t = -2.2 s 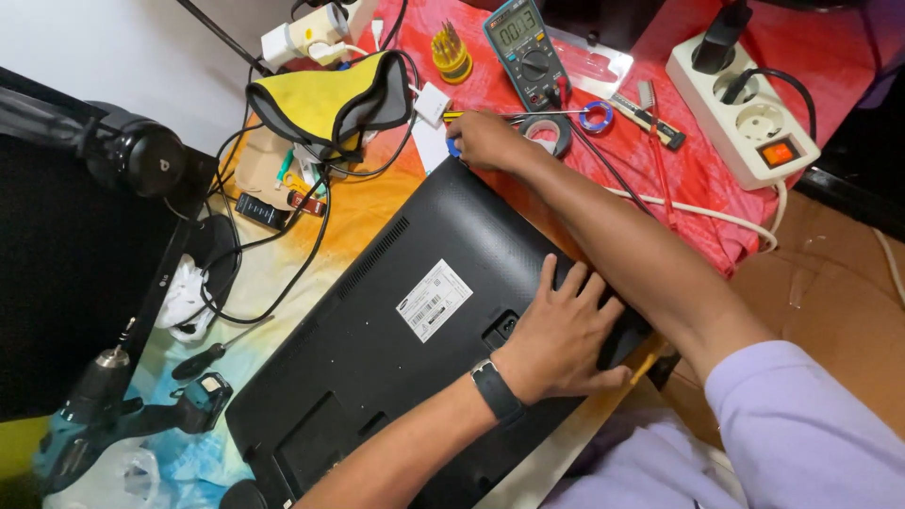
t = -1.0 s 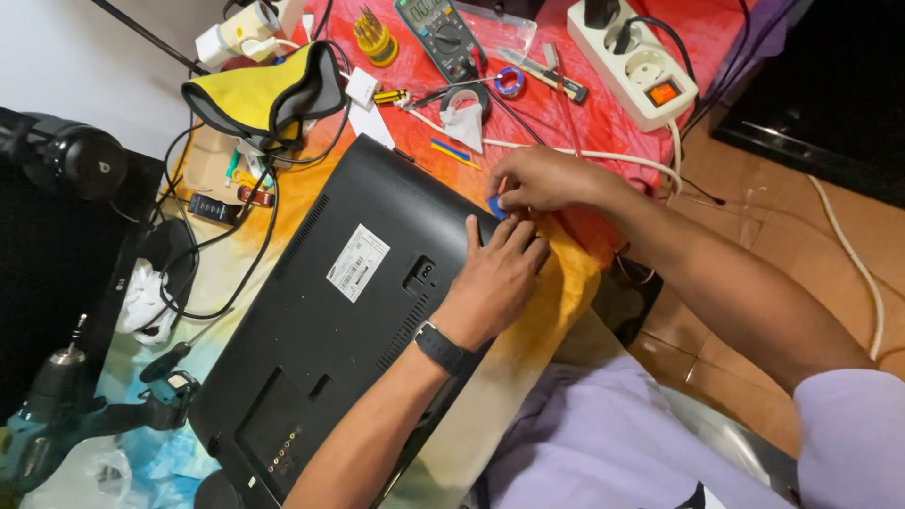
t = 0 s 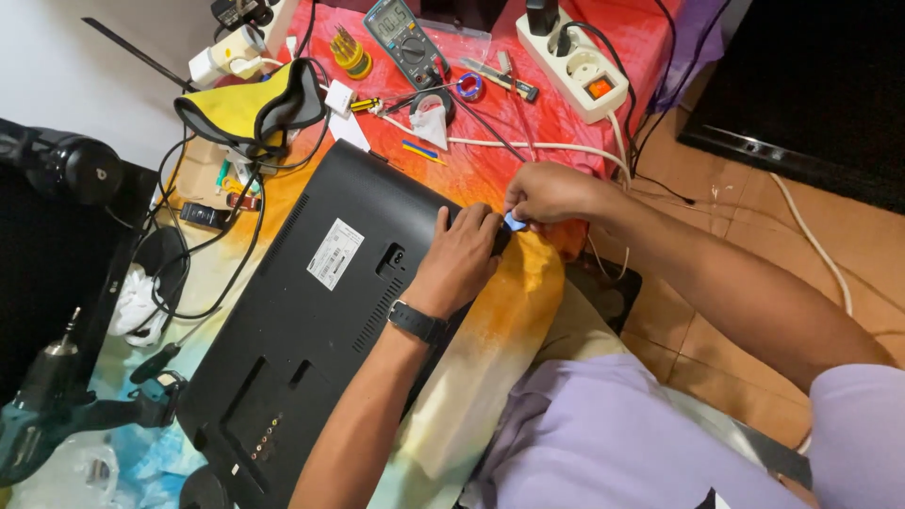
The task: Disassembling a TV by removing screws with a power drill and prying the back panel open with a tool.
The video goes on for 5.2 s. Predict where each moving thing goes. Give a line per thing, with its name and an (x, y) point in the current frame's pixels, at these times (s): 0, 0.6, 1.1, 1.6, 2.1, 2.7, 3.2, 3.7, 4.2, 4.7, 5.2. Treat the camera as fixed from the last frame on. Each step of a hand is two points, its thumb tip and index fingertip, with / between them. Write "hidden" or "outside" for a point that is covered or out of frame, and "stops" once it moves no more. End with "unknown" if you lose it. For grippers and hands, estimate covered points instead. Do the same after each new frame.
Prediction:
black flat-screen TV: (330, 322) (338, 336) (348, 340) (351, 341) (364, 338) (368, 334) (372, 332) (373, 331) (369, 337) (364, 341) (357, 351)
blue plastic pry pick: (515, 221) (512, 223) (505, 223) (508, 229) (491, 219) (520, 229) (534, 239) (532, 248) (525, 259) (519, 257) (531, 226)
left hand: (494, 258)/(496, 224) (500, 259)/(499, 222) (500, 269)/(421, 238) (500, 271)/(426, 244) (509, 280)/(441, 251) (510, 283)/(441, 252) (514, 280)/(441, 251) (511, 278)/(440, 249) (508, 276)/(440, 249) (497, 272)/(426, 244) (500, 274)/(425, 246)
right hand: (518, 225)/(510, 223) (514, 218)/(506, 219) (510, 219)/(496, 219) (513, 232)/(506, 225) (497, 228)/(490, 224) (528, 236)/(523, 233) (538, 251)/(535, 242) (528, 258)/(530, 244) (532, 262)/(530, 244) (524, 262)/(525, 248) (538, 230)/(537, 204)

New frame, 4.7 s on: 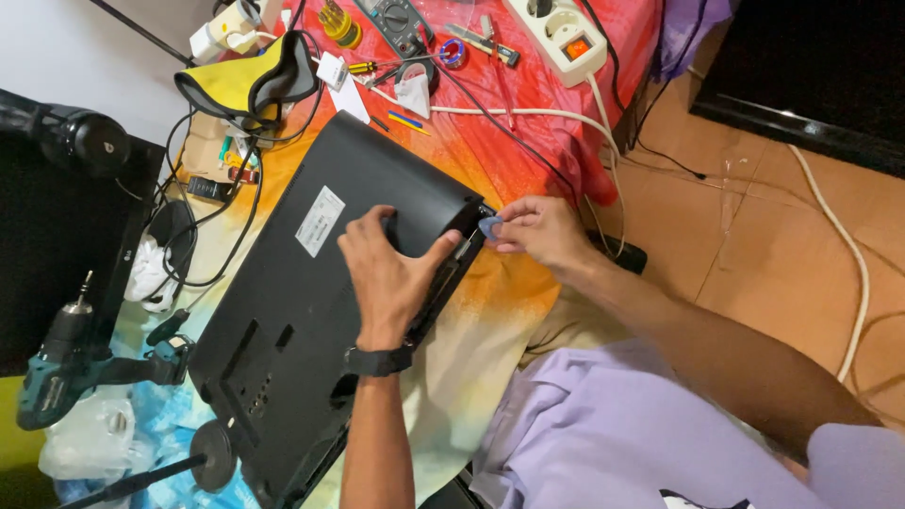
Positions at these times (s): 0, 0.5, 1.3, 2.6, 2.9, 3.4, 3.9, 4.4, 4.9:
black flat-screen TV: (325, 301) (322, 311) (323, 311) (309, 317) (311, 316) (316, 314) (313, 304) (327, 294) (330, 288)
blue plastic pry pick: (491, 226) (504, 195) hidden hidden hidden hidden hidden hidden hidden
left hand: (456, 237)/(388, 211) (459, 239)/(390, 212) (456, 272)/(380, 229) (223, 452)/(225, 444) (222, 451)/(228, 439) (227, 468)/(225, 450) (246, 401)/(213, 407) (488, 233)/(483, 170) (480, 224)/(488, 184)
right hand: (495, 231)/(498, 217) (510, 199)/(510, 173) (382, 199)/(436, 169) (379, 203)/(421, 189) (386, 203)/(432, 192) (420, 156)/(440, 154) (440, 192)/(450, 174) (494, 159)/(468, 144) (466, 152)/(461, 151)

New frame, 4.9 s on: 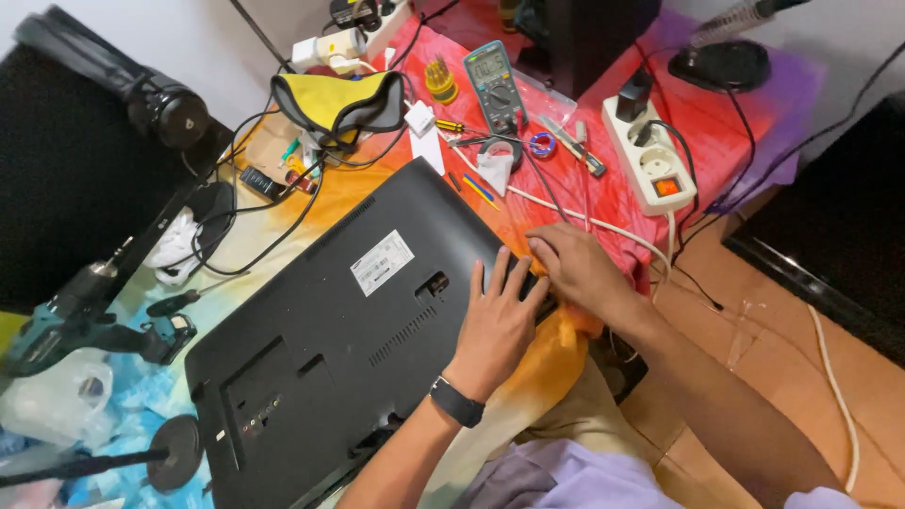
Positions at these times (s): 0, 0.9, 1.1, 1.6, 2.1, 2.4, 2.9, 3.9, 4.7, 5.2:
black flat-screen TV: (361, 332) (346, 350) (354, 349) (346, 348) (313, 354) (307, 379) (354, 387) (387, 378) (332, 481) (335, 463)
left hand: (525, 315)/(546, 283) outside (296, 505)/(232, 502) (298, 491)/(233, 484) (226, 506)/(162, 507) outside (184, 487)/(169, 470) (203, 391)/(196, 396) outside outside
right hand: (529, 242)/(523, 237) (461, 251)/(518, 278) (468, 238)/(522, 269) (454, 247)/(506, 278) (452, 226)/(463, 245) (454, 277)/(460, 274) (531, 346)/(544, 305) (502, 470)/(556, 438) outside/(481, 496) (508, 424)/(515, 383)

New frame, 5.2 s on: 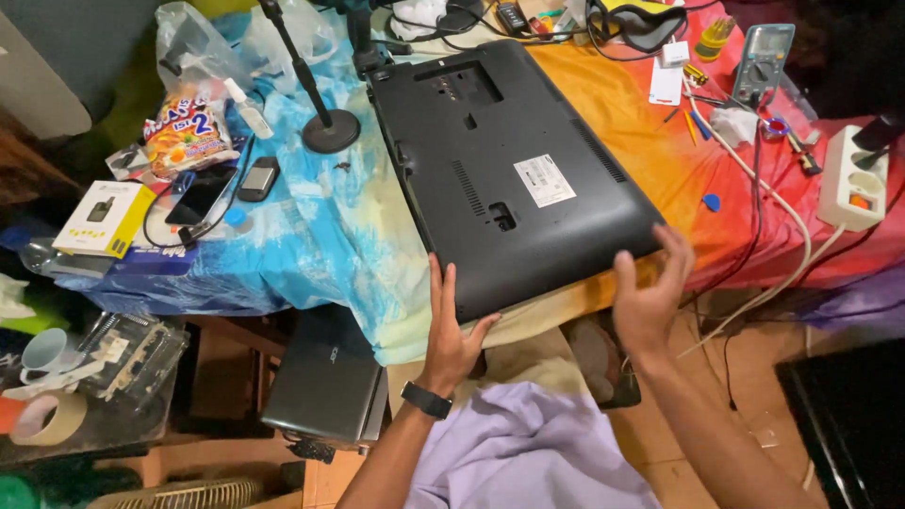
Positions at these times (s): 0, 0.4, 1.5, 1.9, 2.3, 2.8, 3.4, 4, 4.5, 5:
black flat-screen TV: (502, 177) (505, 176) (533, 165) (537, 162) (535, 160) (538, 161) (538, 160) (527, 163) (537, 161) (537, 160)
blue plastic pry pick: (711, 202) (711, 202) (665, 250) (648, 267) (640, 265) (628, 268) (625, 269) (628, 266) (652, 260) (661, 254)
left hand: (497, 313)/(449, 260) (492, 307)/(449, 254) (536, 287)/(610, 252) (551, 290)/(608, 273) (561, 291)/(593, 278) (563, 290)/(593, 277) (561, 292)/(594, 276) (599, 274)/(652, 212) stops
right hand: (620, 255)/(657, 227) (639, 230)/(645, 210) (712, 221)/(722, 213) (634, 272)/(634, 269) (628, 267)/(628, 268) (617, 269)/(616, 270) (620, 269)/(618, 268) (626, 266)/(617, 267) (639, 265)/(639, 262) (654, 256)/(655, 258)

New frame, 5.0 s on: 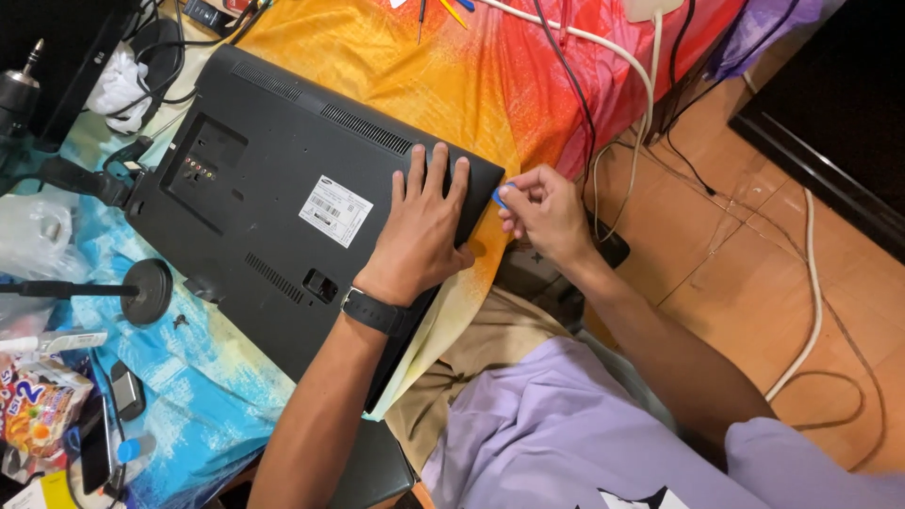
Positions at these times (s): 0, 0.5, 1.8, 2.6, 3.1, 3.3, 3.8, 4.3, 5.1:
black flat-screen TV: (304, 212) (305, 212) (304, 205) (304, 202) (303, 204) (305, 209) (291, 221) stops
blue plastic pry pick: (501, 197) (507, 177) (484, 190) (439, 162) (494, 202) (490, 150) (473, 117) stops
left hand: (459, 253)/(463, 162) (459, 255)/(461, 164) (444, 284)/(455, 195) (440, 282)/(456, 198) (437, 286)/(457, 200) (430, 277)/(457, 200) (441, 277)/(446, 228) (413, 379)/(359, 286) (372, 358)/(421, 312)
right hand: (503, 193)/(509, 187) (513, 167)/(509, 166) (469, 179)/(471, 183) (427, 153)/(431, 157) (492, 188)/(493, 189) (485, 138)/(481, 137) (464, 107)/(451, 76) (426, 23)/(428, 21) (475, 102)/(469, 99)

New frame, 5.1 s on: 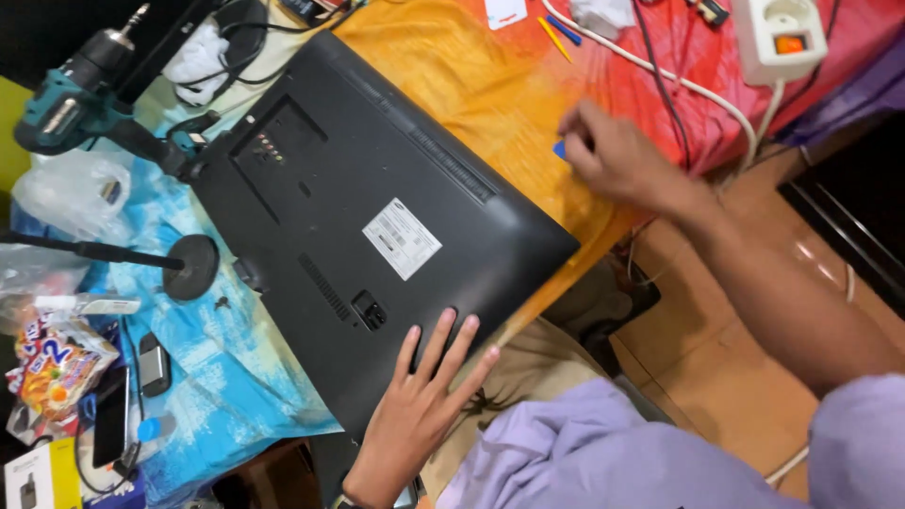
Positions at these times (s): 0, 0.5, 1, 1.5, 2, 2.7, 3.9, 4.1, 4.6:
small dark-handled screwdriver: hidden (591, 272) (589, 267) (589, 261) (573, 272) (562, 278) (562, 277) (563, 274) (590, 278)
left hand: (435, 383)/(499, 346) (411, 386)/(506, 331) (396, 395)/(498, 332) (402, 393)/(495, 337) (403, 391)/(491, 350) (396, 396)/(484, 351) (550, 280)/(562, 229) (550, 280)/(563, 230) (545, 305)/(564, 260)
right hand: (574, 140)/(565, 135) (594, 281)/(582, 271) (592, 280)/(590, 274) (595, 281)/(603, 287) (581, 280)/(595, 290) (558, 287)/(560, 277) (560, 281)/(577, 293) (569, 281)/(565, 282) (582, 281)/(575, 283)

